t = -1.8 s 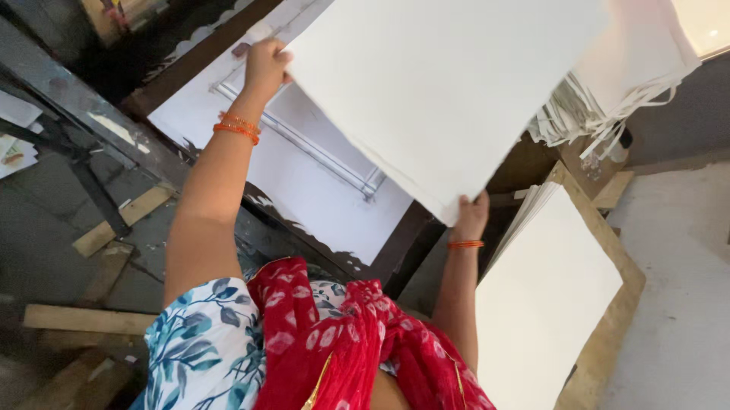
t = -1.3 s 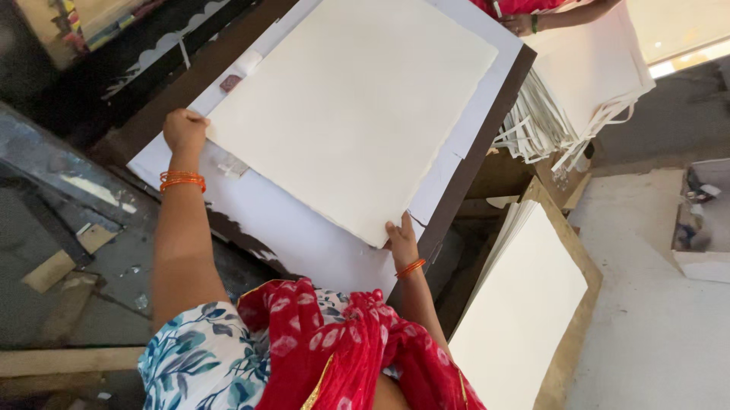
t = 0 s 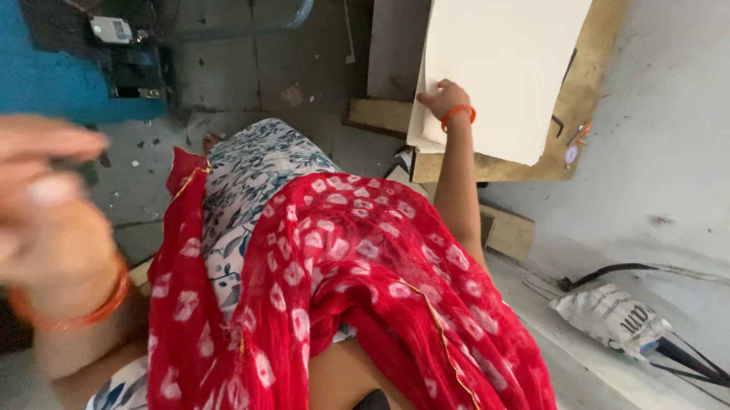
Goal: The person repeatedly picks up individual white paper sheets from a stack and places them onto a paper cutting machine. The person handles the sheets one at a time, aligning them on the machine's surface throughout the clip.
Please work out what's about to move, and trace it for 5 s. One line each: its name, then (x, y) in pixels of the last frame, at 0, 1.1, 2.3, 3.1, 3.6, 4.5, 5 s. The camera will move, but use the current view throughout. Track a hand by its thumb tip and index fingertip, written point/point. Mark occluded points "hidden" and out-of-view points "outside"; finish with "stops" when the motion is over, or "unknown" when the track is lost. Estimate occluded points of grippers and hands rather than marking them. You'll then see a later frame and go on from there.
white paper sheet: (502, 63) (439, 58) outside outside hidden hidden hidden
white paper sheet: hidden hidden (495, 9) (495, 9) (478, 30) (436, 16) (422, 16)
right hand: (406, 91)/(434, 82) (341, 79)/(363, 61) outside (396, 59)/(444, 58) (388, 58)/(416, 57) (345, 34)/(359, 42) (334, 51)/(356, 19)

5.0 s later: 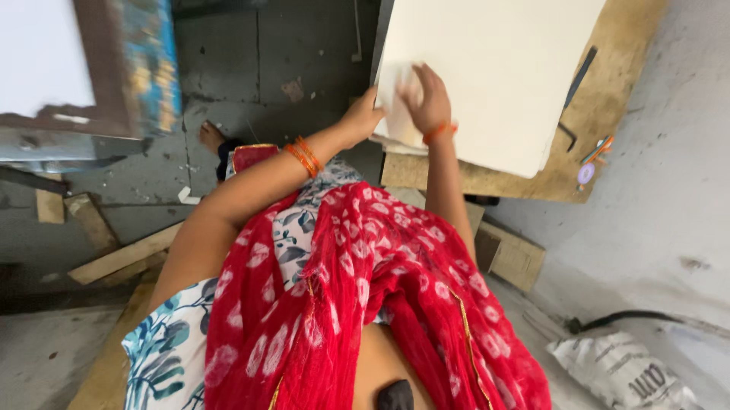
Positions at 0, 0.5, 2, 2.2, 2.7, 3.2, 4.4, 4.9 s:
white paper sheet: (485, 68) (491, 69) (482, 46) (484, 45) (493, 34) (490, 16) outside outside
left hand: (388, 107)/(389, 83) (382, 102)/(395, 100) (401, 104)/(406, 90) (401, 103)/(408, 91) (390, 109)/(397, 88) (332, 87)/(351, 68) outside unknown
right hand: (388, 80)/(414, 55) (401, 91)/(429, 64) (393, 73)/(403, 88) (392, 72)/(400, 85) (410, 69)/(407, 65) (475, 179)/(482, 161) outside (415, 54)/(463, 63)

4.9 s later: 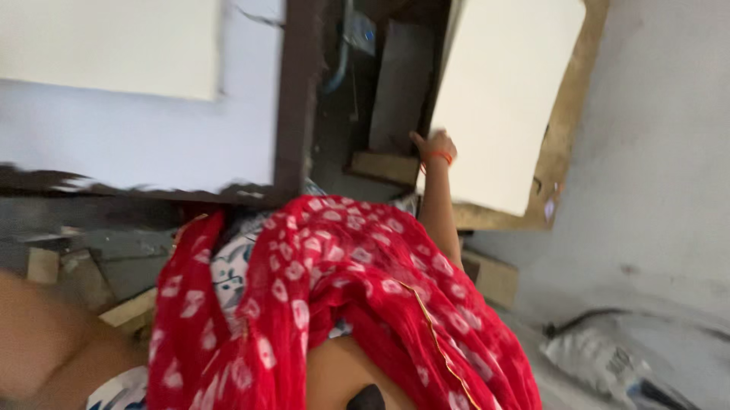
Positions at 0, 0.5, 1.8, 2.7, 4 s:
white paper sheet: (502, 97) (482, 141) (446, 96) outside hidden
white paper sheet: hidden hidden hidden (473, 88) (476, 130)
right hand: (400, 126)/(438, 131) (408, 144)/(414, 142) (449, 205)/(449, 199) (261, 15)/(255, 1) (406, 133)/(410, 133)

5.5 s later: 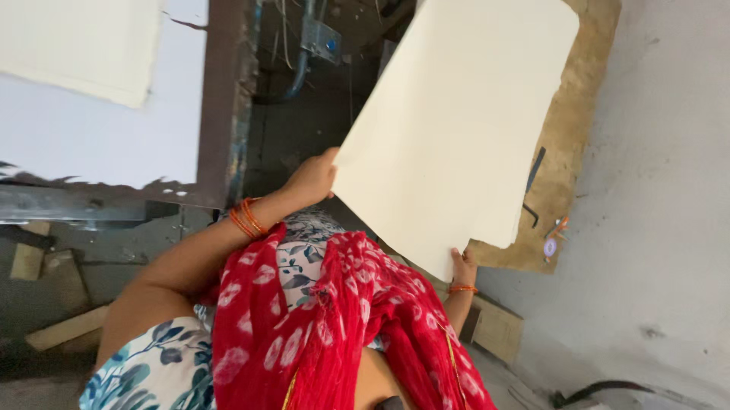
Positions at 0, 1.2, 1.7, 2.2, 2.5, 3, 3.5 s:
white paper sheet: (451, 125) outside hidden hidden hidden hidden (90, 15)
white paper sheet: hidden (463, 125) (463, 125) (466, 147) (458, 149) (448, 141) (447, 115)
left hand: (337, 167)/(343, 154) outside unknown
right hand: (448, 241)/(454, 232) (359, 74)/(355, 60) (420, 181)/(446, 179) (413, 172)/(425, 166) (402, 164)/(411, 160) (375, 155)/(390, 147) (445, 228)/(448, 233)

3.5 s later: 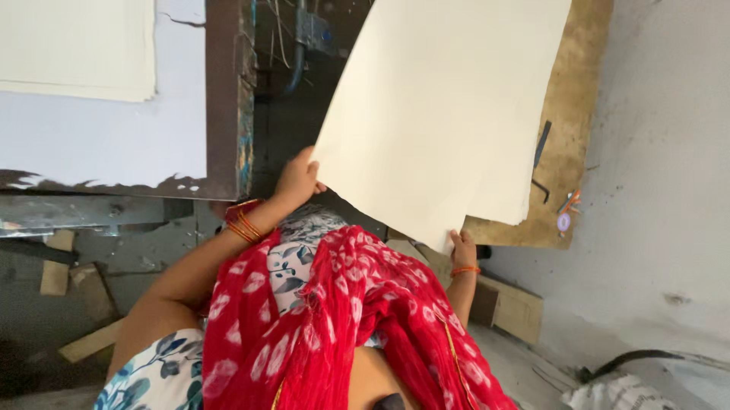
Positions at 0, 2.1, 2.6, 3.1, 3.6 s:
white paper sheet: (433, 108) hidden hidden hidden outside
white paper sheet: hidden (477, 147) (467, 140) (446, 112) (446, 88)
right hand: (448, 216)/(452, 220) (412, 154)/(417, 157) (390, 141)/(396, 145) (431, 152)/(436, 146) (450, 200)/(450, 194)

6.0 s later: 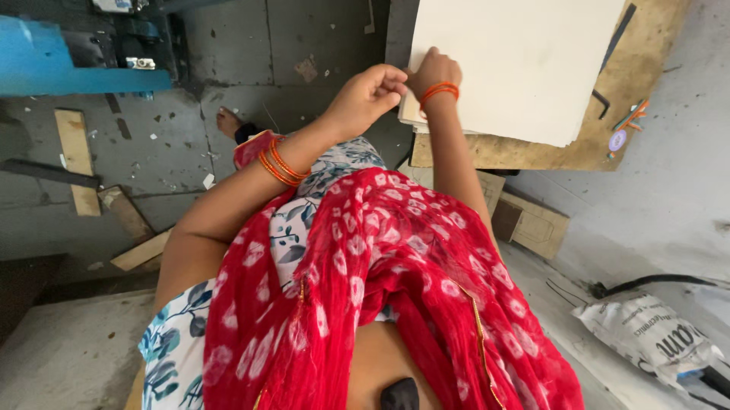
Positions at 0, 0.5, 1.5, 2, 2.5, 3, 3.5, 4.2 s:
white paper sheet: (508, 57) (505, 44) outside outside outside outside outside outside
left hand: (394, 96)/(401, 79) (387, 98)/(390, 79) (387, 82)/(387, 69) (322, 66)/(330, 55) (304, 53)/(311, 39) (306, 14)/outside outside outside
right hand: (406, 69)/(433, 66) (399, 58)/(408, 59) (377, 53)/(402, 31) (540, 123)/(553, 123) (503, 123)/(511, 117) (497, 122)/(508, 106) (501, 108)/(515, 88) outside

